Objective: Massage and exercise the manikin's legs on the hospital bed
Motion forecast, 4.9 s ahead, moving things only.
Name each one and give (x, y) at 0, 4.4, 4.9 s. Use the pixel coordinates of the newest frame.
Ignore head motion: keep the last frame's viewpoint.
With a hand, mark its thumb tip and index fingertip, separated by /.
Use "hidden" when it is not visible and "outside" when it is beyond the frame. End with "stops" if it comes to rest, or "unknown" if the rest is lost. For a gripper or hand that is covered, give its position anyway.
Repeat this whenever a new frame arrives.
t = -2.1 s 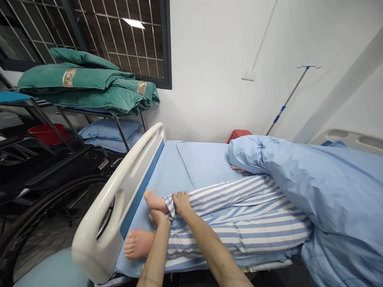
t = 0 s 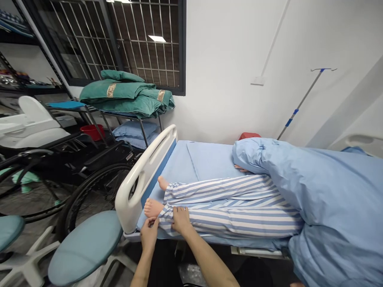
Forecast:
manikin leg in striped pajamas: (229, 221) (237, 203) (220, 221)
left hand: (158, 217)/(156, 218) (164, 174)/(169, 165) unknown
right hand: (171, 225)/(174, 209) (180, 192)/(185, 178) (171, 224)/(172, 211)

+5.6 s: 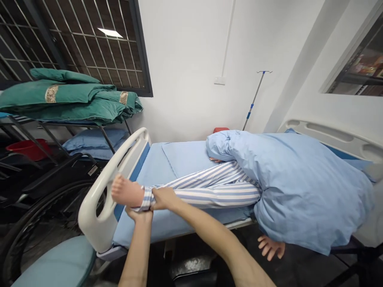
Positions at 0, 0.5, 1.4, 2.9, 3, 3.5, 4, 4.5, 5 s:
manikin leg in striped pajamas: (206, 197) (228, 148) (207, 204) (209, 212) (210, 212) (208, 208) (203, 210) stops
left hand: (131, 198)/(136, 189) (183, 104)/(193, 96) (132, 214)/(139, 207) (136, 239)/(139, 237) (135, 239)/(138, 237) (134, 236)/(136, 239) (139, 238)/(136, 237) (163, 213)/(164, 213) (164, 203)/(165, 210)
right hand: (150, 210)/(153, 194) (219, 117)/(212, 122) (149, 217)/(152, 204) (150, 213)/(151, 216) (148, 211)/(149, 214) (145, 204)/(147, 202) (177, 203)/(177, 207) stops

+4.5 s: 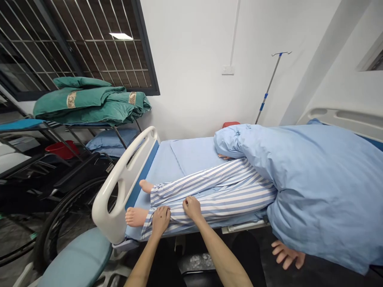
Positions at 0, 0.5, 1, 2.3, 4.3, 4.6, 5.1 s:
manikin leg in striped pajamas: (200, 181) (200, 181) (200, 181) (200, 181) (218, 148) (218, 148) (204, 172)
left hand: (170, 211)/(171, 211) (171, 201)/(172, 208) (168, 205)/(171, 205) (176, 195)/(177, 198) (200, 177)/(197, 173) (189, 176)/(187, 171) (167, 181)/(171, 174)
right hand: (185, 201)/(185, 205) (186, 201)/(185, 205) (168, 198)/(167, 203) (180, 196)/(179, 200) unknown

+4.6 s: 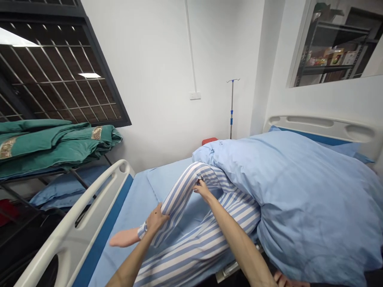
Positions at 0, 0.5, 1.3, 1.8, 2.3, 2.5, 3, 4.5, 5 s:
manikin leg in striped pajamas: (193, 174) (182, 205) (196, 171) (189, 180) (182, 202) (181, 195) (195, 171) (180, 207) (180, 211)
left hand: (165, 216)/(163, 208) (135, 232)/(141, 220) (179, 214)/(174, 207) (155, 219)/(154, 210) (137, 230)/(141, 219) (140, 230)/(143, 218) (176, 212)/(170, 205) (136, 237)/(139, 225) (139, 240)/(142, 230)
right hand: (193, 188)/(192, 182) (182, 218)/(184, 213) (201, 180)/(202, 177) (192, 192)/(194, 187) (184, 213)/(186, 211) (186, 205)/(188, 202) (199, 179)/(202, 176) (185, 213)/(187, 212) unknown

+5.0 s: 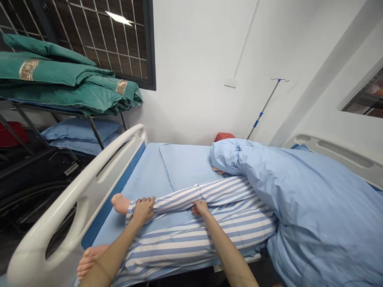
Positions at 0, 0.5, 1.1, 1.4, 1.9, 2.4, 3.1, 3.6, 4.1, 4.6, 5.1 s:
manikin leg in striped pajamas: (194, 196) (192, 196) (193, 199) (202, 203) stops
manikin leg in striped pajamas: (200, 242) (200, 242) (200, 242) (200, 242) (201, 234) (206, 225) (220, 209) (224, 213) (215, 223) (213, 228) (224, 209)
left hand: (150, 210)/(154, 201) (152, 212)/(156, 202) (148, 212)/(153, 201) (153, 214)/(158, 200) (144, 261)/(155, 238) (145, 251)/(153, 230) (183, 243)/(182, 226) (178, 241)/(180, 220) (155, 243)/(165, 223) (150, 255)/(161, 233) (183, 245)/(184, 225)

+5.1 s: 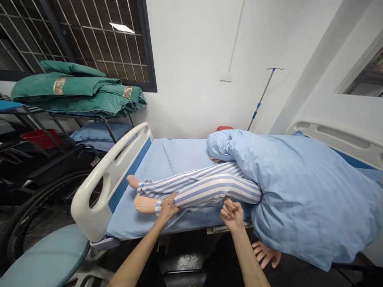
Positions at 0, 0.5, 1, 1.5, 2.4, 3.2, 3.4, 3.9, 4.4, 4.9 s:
manikin leg in striped pajamas: (214, 187) (216, 190) (211, 197) (202, 207) (215, 188) (205, 199) (202, 202) (201, 205) stops
left hand: (177, 207)/(179, 195) (178, 210)/(179, 197) (164, 210)/(169, 197) (151, 219)/(159, 207) (177, 208)/(177, 197) (154, 208)/(159, 197) (151, 212)/(157, 201) (152, 218)/(157, 208) (148, 213)/(155, 204) (150, 213)/(157, 205)
right hand: (231, 204)/(234, 207) (230, 206)/(232, 209) (225, 209)/(226, 214) (214, 216)/(217, 223) (229, 203)/(231, 207) (217, 210)/(217, 214) (213, 213)/(213, 215) (213, 214)/(213, 216) (207, 214)/(208, 215) (207, 220)/(209, 225)

